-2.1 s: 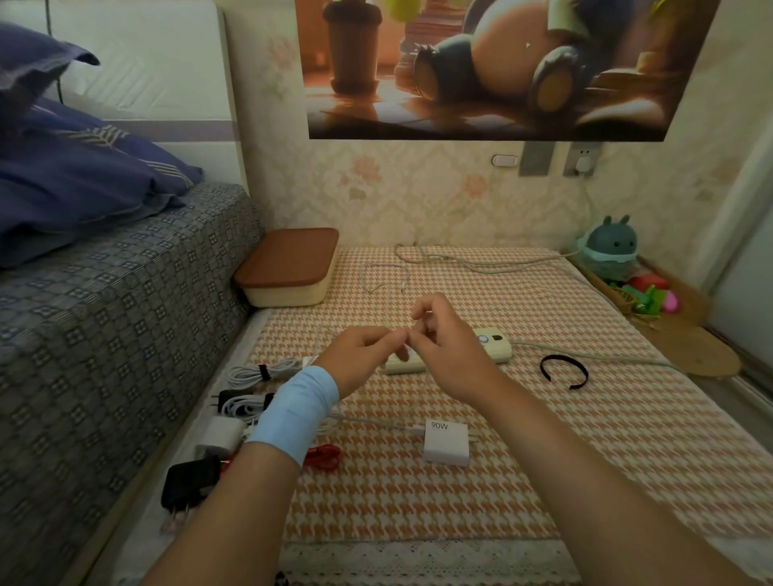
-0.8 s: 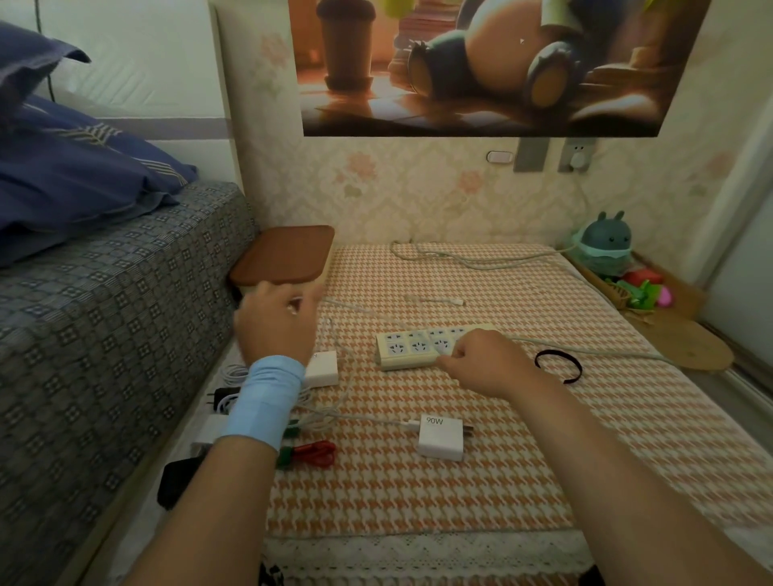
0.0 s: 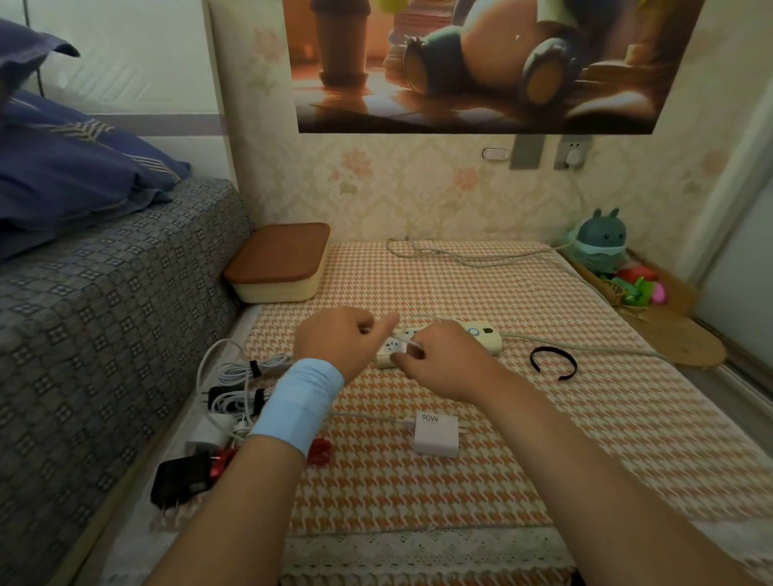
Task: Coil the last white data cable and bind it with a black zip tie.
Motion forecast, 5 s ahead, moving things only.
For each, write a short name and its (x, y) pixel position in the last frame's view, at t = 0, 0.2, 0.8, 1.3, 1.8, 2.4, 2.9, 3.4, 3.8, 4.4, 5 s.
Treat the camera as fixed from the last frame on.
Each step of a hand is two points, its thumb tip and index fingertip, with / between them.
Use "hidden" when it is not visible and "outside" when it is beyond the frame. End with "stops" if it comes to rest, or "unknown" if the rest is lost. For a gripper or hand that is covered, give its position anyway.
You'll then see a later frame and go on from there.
white data cable with charger: (402, 341) (381, 329) (383, 350) (385, 330) (394, 357) (416, 355) (493, 316) (470, 343) (457, 337) (495, 331) (484, 332)
left hand: (394, 311)/(356, 347) (319, 279)/(304, 322) (363, 306)/(381, 291) (333, 300)/(322, 339) (354, 328)/(350, 337) (379, 338)/(383, 351) (399, 318)/(391, 353) (383, 250)/(410, 255) (415, 279)/(431, 294) (342, 311)/(370, 319) (475, 338)/(461, 325)
right hand: (393, 351)/(430, 372) (411, 349)/(434, 373) (385, 351)/(388, 368) (429, 357)/(433, 382) (420, 383)/(408, 394) (418, 360)/(428, 383) (506, 328)/(502, 333) (444, 323)/(435, 344) (413, 349)/(412, 352) (480, 302)/(475, 325) (459, 296)/(455, 314)

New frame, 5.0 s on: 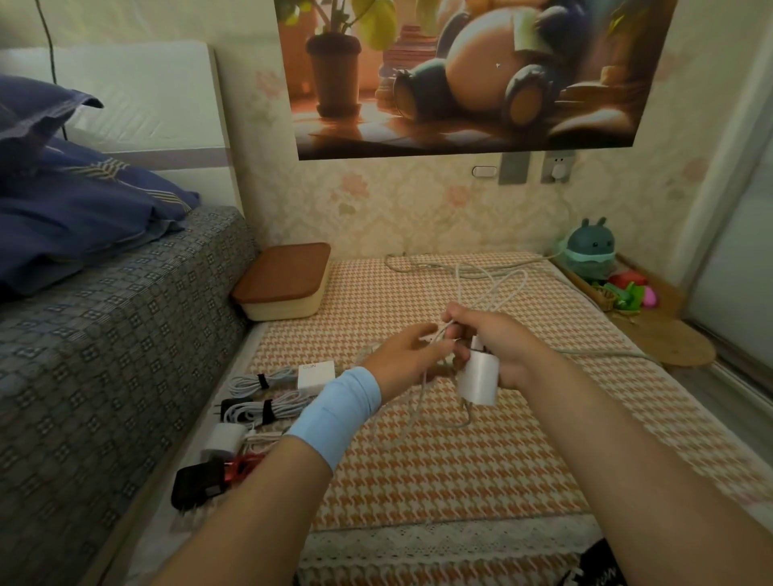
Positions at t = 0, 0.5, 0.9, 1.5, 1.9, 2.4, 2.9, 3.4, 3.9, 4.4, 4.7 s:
white data cable with charger: (469, 338) (449, 345) (439, 340) (453, 345) (460, 339) (458, 340) (431, 339) (431, 341) (438, 362) (440, 377) (441, 380)
left hand: (459, 344)/(449, 333) (406, 322)/(416, 337) (430, 326)/(435, 340) (395, 312)/(417, 342) (354, 382)/(344, 392) (427, 346)/(432, 366) (369, 291)/(372, 299) (309, 290)/(305, 293) (322, 292)/(351, 319) (406, 352)/(420, 348) (400, 349)/(398, 366)
right hand: (446, 307)/(442, 323) (416, 323)/(422, 344) (406, 369)/(401, 361) (426, 337)/(444, 351) (441, 331)/(442, 341) (431, 319)/(433, 335) (389, 366)/(399, 384) (409, 370)/(424, 389) (420, 360)/(424, 387) (407, 358)/(414, 383) (413, 361)/(428, 382)

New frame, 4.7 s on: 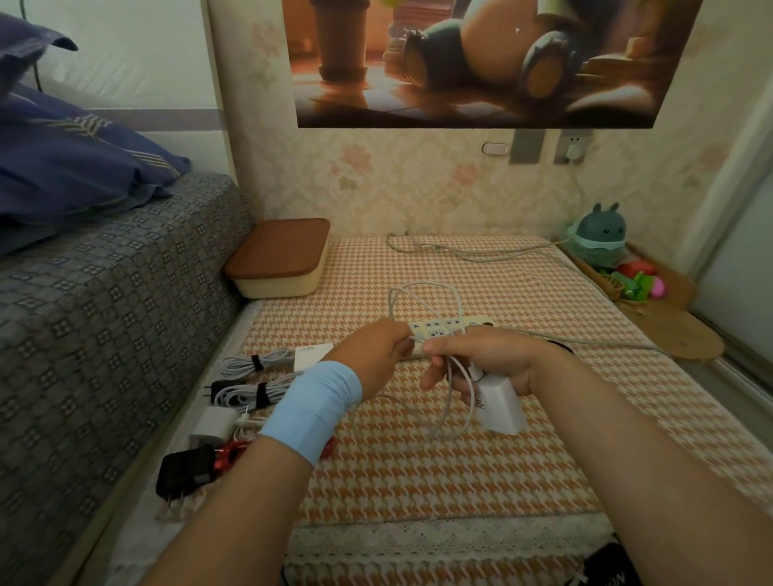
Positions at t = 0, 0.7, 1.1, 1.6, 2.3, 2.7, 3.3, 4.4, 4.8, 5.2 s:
white data cable with charger: (452, 369) (441, 364) (456, 344) (458, 349) (442, 360) (432, 337) (429, 317) (437, 347) (421, 363) (419, 360)
left hand: (408, 335)/(405, 352) (347, 322)/(344, 277) (452, 357)/(431, 341) (453, 356)/(448, 354) (423, 369)/(435, 300) (421, 342)/(401, 355) (366, 275)/(376, 300) (388, 298)/(401, 314) (364, 301)/(369, 320) (351, 304)/(351, 321)
right hand: (423, 348)/(439, 371) (421, 352)/(433, 385) (448, 311)/(438, 343) (426, 332)/(427, 344) (418, 373)/(412, 391) (433, 339)/(432, 362) (430, 316)/(428, 347) (411, 360)/(424, 383) (399, 414)/(417, 427) (417, 412)/(430, 422)

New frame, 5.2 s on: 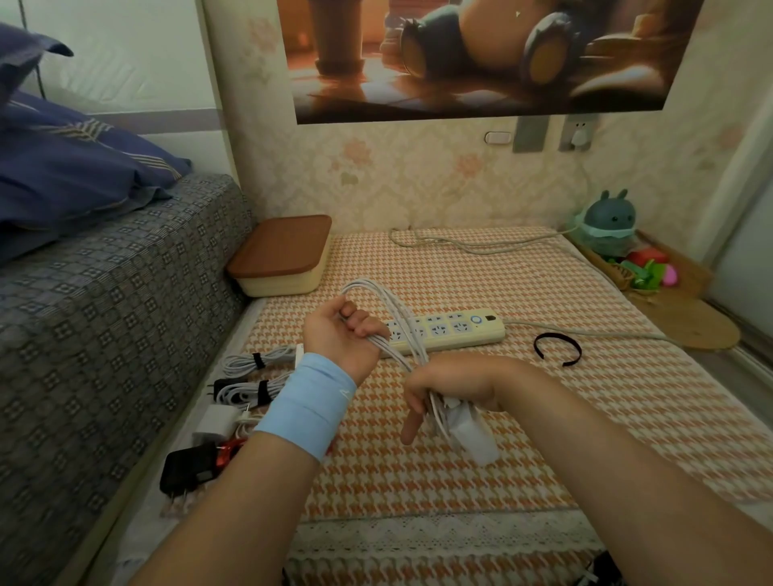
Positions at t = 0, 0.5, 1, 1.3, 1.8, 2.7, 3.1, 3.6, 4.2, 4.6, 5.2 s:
white data cable with charger: (415, 355) (425, 349) (435, 373) (428, 372) (412, 344) (413, 337) (412, 341) (399, 338) (387, 336) (403, 363) (429, 380)
left hand: (348, 300)/(346, 318) (357, 313)/(367, 320) (428, 398)/(424, 374) (431, 377)/(415, 387) (423, 359)/(425, 349) (424, 331)/(420, 327) (446, 337)/(444, 330) (409, 312)/(425, 318) (402, 311)/(413, 322) (434, 369)/(423, 377) (464, 397)/(439, 392)
right hand: (414, 408)/(427, 418) (421, 381)/(420, 390) (426, 394)/(428, 401) (425, 394)/(429, 396) (418, 339)/(419, 353) (420, 328)/(425, 351) (419, 336)/(407, 345) (404, 348)/(394, 344) (402, 324)/(395, 319) (426, 296)/(413, 305) (430, 318)/(455, 342)

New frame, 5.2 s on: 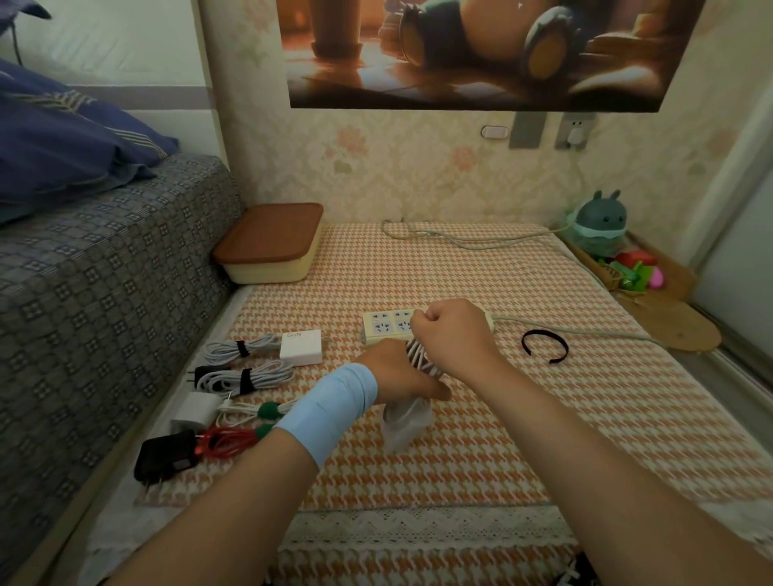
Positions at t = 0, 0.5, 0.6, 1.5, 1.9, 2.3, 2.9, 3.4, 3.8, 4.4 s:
white data cable with charger: (415, 372) (401, 384) (405, 378) (473, 371) (454, 355) (433, 348) (411, 340) (417, 320) (430, 321) (428, 345)
black cable tie strap: (545, 343) (545, 343) (545, 343) (545, 343) (527, 345) (504, 327) (459, 293) (432, 351) (429, 388) (436, 399)
left hand: (450, 391)/(425, 385) (437, 386)/(431, 381) (440, 378)/(431, 383) (508, 372)/(495, 384) (474, 341)/(473, 360) (447, 332)/(452, 348) (429, 327)/(439, 329) (421, 317)/(425, 325) (429, 331)/(428, 343) (407, 311)/(435, 326)
right hand: (419, 310)/(443, 334) (396, 313)/(409, 340) (403, 308)/(417, 335) (473, 312)/(505, 341) (530, 329)/(540, 352) (501, 336)/(494, 345) (466, 289)/(447, 293) (417, 320)/(417, 321) (413, 318)/(453, 321) (416, 319)/(426, 318)

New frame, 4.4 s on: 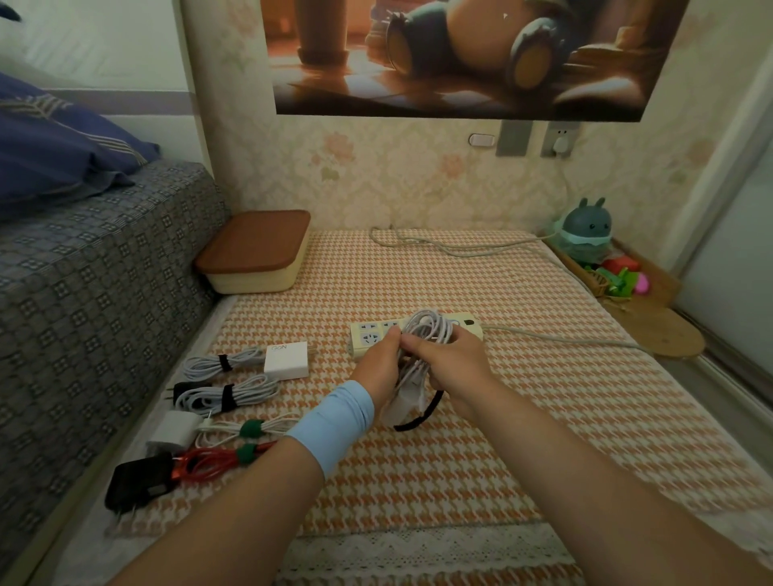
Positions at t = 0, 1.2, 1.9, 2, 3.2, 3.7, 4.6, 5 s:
white data cable with charger: (417, 358) (443, 378) (457, 380) (452, 380) (427, 382) (425, 380) (411, 378) (416, 366)
black cable tie strap: (425, 413) (438, 376) (452, 376) (449, 374) (431, 346) (434, 361) (418, 349) (418, 344)
left hand: (395, 323)/(424, 339) (431, 341)/(429, 371) (439, 344)/(442, 369) (433, 342)/(433, 371) (428, 347)/(432, 367) (425, 339)/(413, 370) (405, 325)/(402, 350) (412, 321)/(410, 343)
right hand: (404, 331)/(414, 330) (453, 361)/(464, 375) (456, 365)/(446, 350) (454, 360)/(443, 346) (431, 360)/(426, 349) (437, 333)/(440, 308) (421, 337)/(417, 346) (434, 337)/(437, 328)

